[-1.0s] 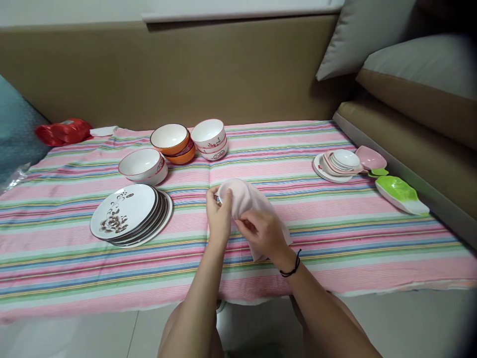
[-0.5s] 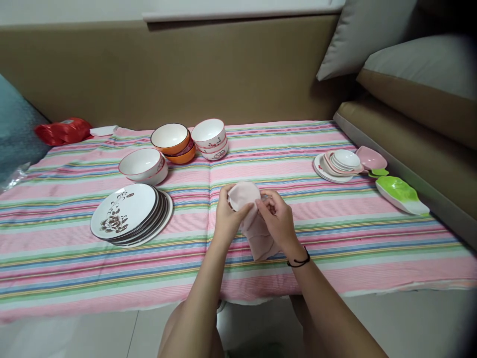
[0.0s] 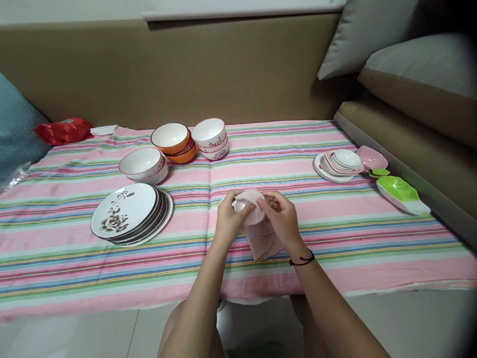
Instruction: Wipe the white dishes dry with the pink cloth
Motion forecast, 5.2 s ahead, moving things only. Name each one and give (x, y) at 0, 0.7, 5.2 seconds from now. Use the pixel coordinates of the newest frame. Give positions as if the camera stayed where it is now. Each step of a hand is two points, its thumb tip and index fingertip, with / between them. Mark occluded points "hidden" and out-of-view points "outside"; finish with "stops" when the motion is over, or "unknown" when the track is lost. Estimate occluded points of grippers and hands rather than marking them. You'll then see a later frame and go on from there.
pink cloth: (258, 225) (254, 223) (275, 249)
small white dish: (249, 206) (247, 204) (291, 245)
right hand: (260, 200)/(259, 196) (257, 201)/(250, 200) (296, 244)/(293, 250)

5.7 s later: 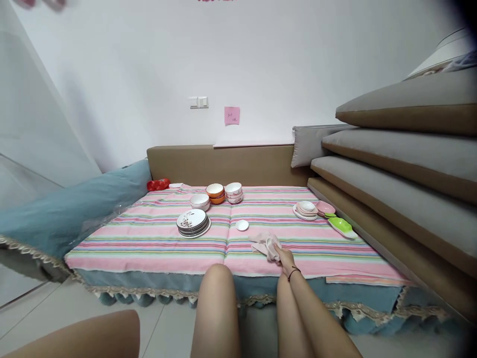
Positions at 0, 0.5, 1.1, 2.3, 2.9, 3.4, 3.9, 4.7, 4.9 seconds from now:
pink cloth: (268, 249) (265, 240) (256, 239) (255, 243) (256, 233) (253, 237) stops
small white dish: (274, 247) (270, 231) (251, 224) (253, 230) (248, 223) (247, 224) (251, 227) stops
right hand: (272, 243)/(277, 251) (270, 226)/(273, 233) (255, 219)/(259, 227) (258, 225)/(255, 225) (262, 216)/(257, 219) (266, 214)/(265, 216) (248, 240)/(252, 213) (245, 236)/(250, 216) (246, 234)/(252, 215)

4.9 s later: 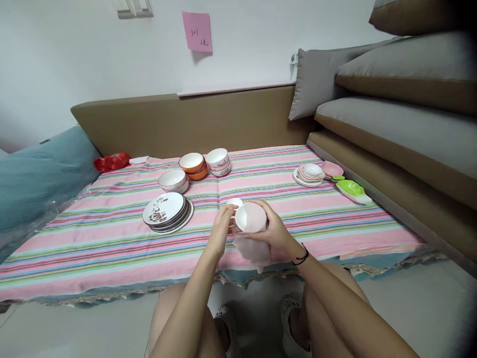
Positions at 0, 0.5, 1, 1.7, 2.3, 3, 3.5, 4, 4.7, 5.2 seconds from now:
left hand: (234, 206)/(240, 207) (244, 216)/(252, 212) (240, 214)/(250, 212) (250, 223)/(254, 220) (254, 230)/(254, 220) (249, 227)/(248, 218) (245, 222)/(246, 213) (245, 224)/(245, 214) (247, 224)/(250, 216) (249, 219)/(243, 201)
right hand: (244, 237)/(249, 203) (242, 239)/(248, 202) (243, 240)/(246, 203) (241, 241)/(245, 205) (240, 242)/(242, 209) (243, 246)/(244, 203) (246, 225)/(239, 219) (245, 225)/(235, 219) (252, 216)/(253, 211) (259, 208)/(263, 217)

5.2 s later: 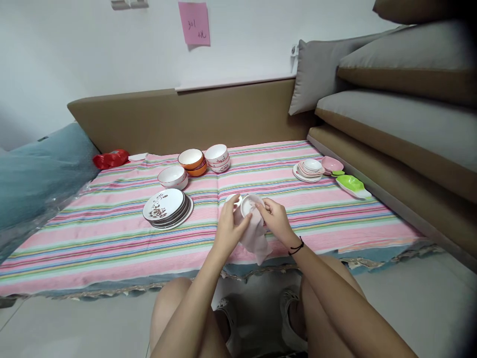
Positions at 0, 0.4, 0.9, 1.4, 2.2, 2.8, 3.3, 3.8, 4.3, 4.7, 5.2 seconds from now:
small white dish: (252, 209) (249, 214) (248, 214) (251, 218) (249, 221) (249, 214) (250, 218) (252, 216) (248, 218) stops
left hand: (248, 214)/(241, 196) (247, 213)/(246, 218) (243, 216)/(245, 213) (250, 217)/(251, 214) (244, 212)/(248, 220) (248, 214)/(247, 217) (246, 214)/(247, 211) (245, 212)/(249, 209) (245, 213)/(241, 208) (243, 210)/(240, 206) (234, 205)/(239, 209)
right hand: (258, 203)/(262, 212) (252, 208)/(265, 217) (253, 207)/(256, 201) (255, 207)/(254, 214) (250, 213)/(255, 220) (255, 206)/(256, 211) (254, 210)/(248, 206) (252, 209)/(250, 209) (251, 214)/(240, 206) (250, 208)/(251, 207) (251, 207)/(256, 218)

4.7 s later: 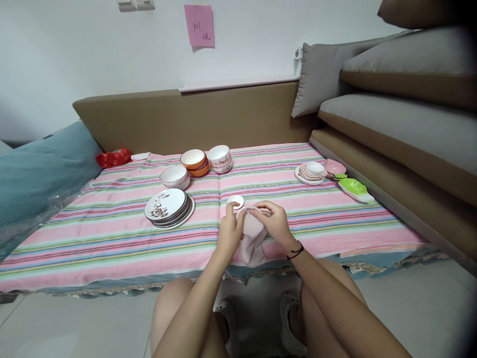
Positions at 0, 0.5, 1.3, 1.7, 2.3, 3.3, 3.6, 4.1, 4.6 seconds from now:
small white dish: (250, 220) (249, 218) (247, 217) (247, 214) (248, 214) (250, 210) (252, 210) (252, 212) (251, 214)
left hand: (245, 212)/(242, 207) (236, 206)/(240, 210) (242, 217)/(243, 215) (245, 212)/(242, 208) (251, 216)/(249, 219) (251, 213)/(249, 219) (249, 211)/(249, 219) (247, 214)/(247, 223) (245, 213)/(246, 225)
right hand: (252, 210)/(253, 209) (253, 208)/(258, 220) (253, 213)/(245, 208) (253, 208)/(260, 220) (251, 211)/(254, 216) (255, 206)/(258, 215) (249, 214)/(251, 210) (257, 207)/(263, 218) (247, 215)/(250, 214)

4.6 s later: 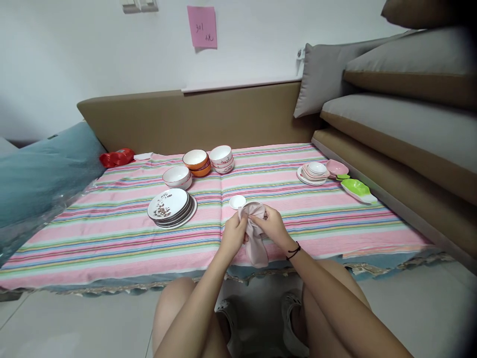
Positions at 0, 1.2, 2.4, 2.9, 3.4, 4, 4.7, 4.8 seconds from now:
left hand: (248, 213)/(248, 224) (253, 213)/(251, 223) (245, 207)/(245, 218) (254, 212)/(254, 214) (254, 211)/(256, 201) stops
right hand: (250, 215)/(252, 214) (256, 206)/(257, 212) (254, 210)/(255, 210) (255, 208)/(257, 209) (251, 214)/(252, 206) (259, 203)/(256, 204) (256, 216)/(251, 208) (257, 215)/(251, 208)

